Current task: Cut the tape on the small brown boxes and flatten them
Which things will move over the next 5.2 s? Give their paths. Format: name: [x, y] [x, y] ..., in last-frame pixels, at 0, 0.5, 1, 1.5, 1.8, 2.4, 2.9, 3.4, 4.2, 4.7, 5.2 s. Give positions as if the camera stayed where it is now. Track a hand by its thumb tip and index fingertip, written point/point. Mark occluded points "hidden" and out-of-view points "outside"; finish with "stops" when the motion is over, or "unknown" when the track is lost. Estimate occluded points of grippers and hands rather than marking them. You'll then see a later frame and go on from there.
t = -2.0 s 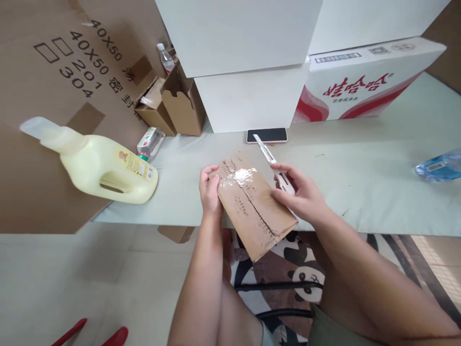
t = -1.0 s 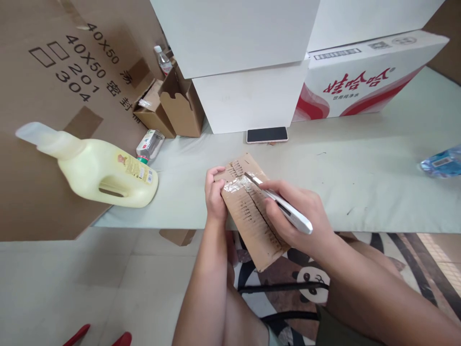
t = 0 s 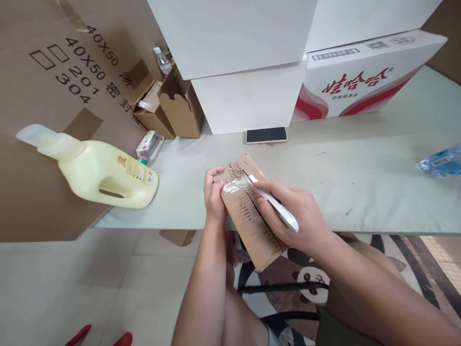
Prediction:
small brown taped cardboard box: [251, 211] [251, 212] [251, 211] [252, 211] [252, 211] [253, 213] [252, 213] [252, 213] [258, 212] [235, 206] [253, 186]
white utility knife: [274, 203] [282, 207] [276, 210] [281, 209] [280, 210] [278, 211] [278, 212] [275, 212] [289, 201] [288, 179] hidden
left hand: [222, 181]/[222, 172] [222, 181]/[222, 173] [222, 181]/[221, 173] [223, 180]/[221, 173] [223, 180]/[221, 173] [223, 180]/[221, 174] [223, 181]/[221, 174] [223, 180]/[221, 174] [222, 180]/[222, 173] [191, 180]/[195, 177] [208, 175]/[217, 176]
right hand: [262, 200]/[252, 191] [268, 202]/[259, 196] [264, 205]/[258, 201] [266, 204]/[259, 200] [264, 205]/[259, 201] [262, 207]/[258, 202] [263, 207]/[258, 202] [259, 209]/[253, 203] [274, 196]/[267, 190] [278, 194]/[285, 170] [303, 200]/[275, 170]

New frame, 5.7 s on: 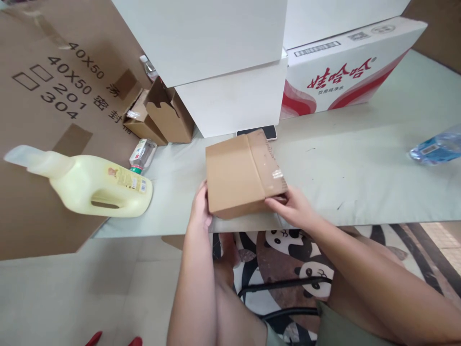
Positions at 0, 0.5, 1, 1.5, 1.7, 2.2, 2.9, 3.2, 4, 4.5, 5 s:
small brown taped cardboard box: [243, 175] [252, 170] [249, 169] [200, 155] [160, 152] [240, 153] [252, 148] [251, 148] [255, 147] [246, 150] [243, 148]
white utility knife: hidden hidden hidden [267, 163] [267, 169] [276, 186] [268, 184] [263, 190] [265, 190] [258, 193] [260, 196]
left hand: [213, 182]/[214, 179] [225, 187]/[218, 176] [219, 193]/[209, 175] [181, 192]/[158, 186] [180, 198]/[161, 200] [224, 192]/[229, 199] [235, 189]/[240, 196] [236, 190]/[240, 197] [241, 189]/[243, 196] [237, 189]/[239, 196] [235, 188]/[238, 197]
right hand: [263, 199]/[262, 195] [282, 173]/[284, 180] [284, 171]/[289, 179] [271, 183]/[268, 174] [272, 184]/[275, 183] [275, 218]/[273, 206] [274, 203]/[271, 214] [266, 207]/[265, 222] [268, 208]/[267, 222] [261, 208]/[265, 224] [266, 213]/[266, 227]

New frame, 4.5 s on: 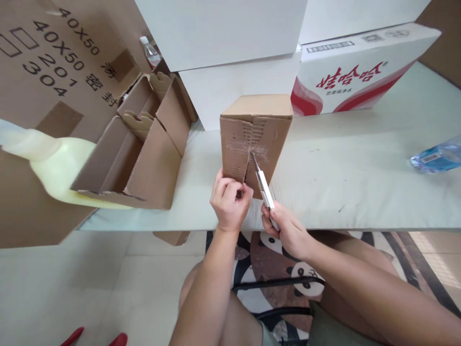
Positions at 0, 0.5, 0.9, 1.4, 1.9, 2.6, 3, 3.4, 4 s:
small brown taped cardboard box: [254, 144] [251, 142] [253, 143] [254, 143] [254, 144] [261, 144] [261, 144] [215, 144] [202, 132]
white utility knife: [264, 190] [268, 193] [268, 192] [268, 193] [267, 193] [269, 193] [269, 194] [285, 171] [279, 170]
left hand: [241, 184]/[244, 193] [239, 184]/[242, 194] [240, 184]/[242, 194] [241, 184]/[241, 195] [240, 184]/[241, 196] [244, 186]/[244, 197] [241, 187]/[242, 198] [195, 182]/[184, 177] [194, 182]/[176, 179]
right hand: [268, 205]/[270, 223] [275, 211]/[271, 226] [273, 207]/[271, 224] [273, 208]/[271, 224] [272, 209]/[271, 226] [273, 210]/[273, 225] [275, 211]/[273, 227] [284, 186]/[276, 189] [282, 181]/[277, 176]

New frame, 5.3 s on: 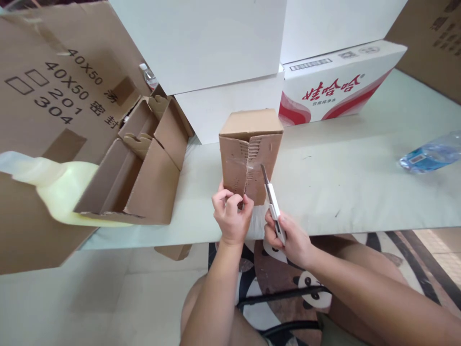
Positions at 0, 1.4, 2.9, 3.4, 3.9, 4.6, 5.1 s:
small brown taped cardboard box: [250, 154] [273, 156] [274, 153] [273, 154] stops
left hand: [240, 196]/[243, 200] [255, 199]/[256, 203] stops

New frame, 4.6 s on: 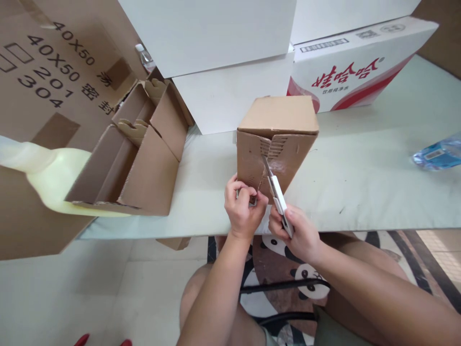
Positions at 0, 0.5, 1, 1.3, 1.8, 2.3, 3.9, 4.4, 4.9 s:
small brown taped cardboard box: [276, 145] [275, 145] [273, 144] [273, 143] [270, 144] hidden [268, 176] [206, 155] [221, 146]
white utility knife: [277, 195] [277, 196] [276, 195] [276, 195] [273, 198] [272, 197] hidden [292, 170] [313, 190]
right hand: [283, 207]/[278, 224] [281, 208]/[277, 224] [282, 207]/[277, 224] [281, 207]/[277, 225] [279, 208]/[277, 225] [278, 208]/[279, 223] [311, 174]/[302, 172] [292, 179]/[289, 173] [317, 193]/[310, 179]

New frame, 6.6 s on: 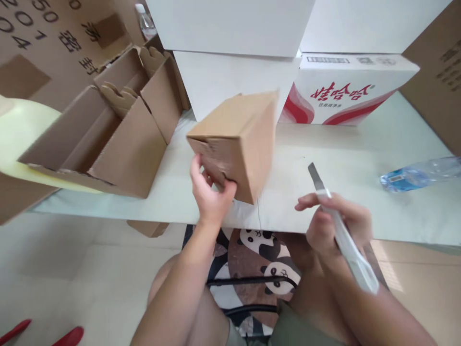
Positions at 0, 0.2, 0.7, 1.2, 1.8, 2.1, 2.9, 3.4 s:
small brown taped cardboard box: [235, 144] [232, 144] [278, 152] [284, 154] [291, 156] [289, 158] [234, 162] [240, 172]
white utility knife: hidden [326, 240] [307, 244] [314, 253] [312, 248] [327, 261] [281, 185] [279, 190]
left hand: [227, 183]/[200, 154] [224, 181]/[196, 153] [253, 191]/[243, 167] [256, 193]/[249, 169] [266, 197]/[255, 172] [260, 194]/[250, 170] [208, 180]/[202, 166] [205, 168]/[203, 166]

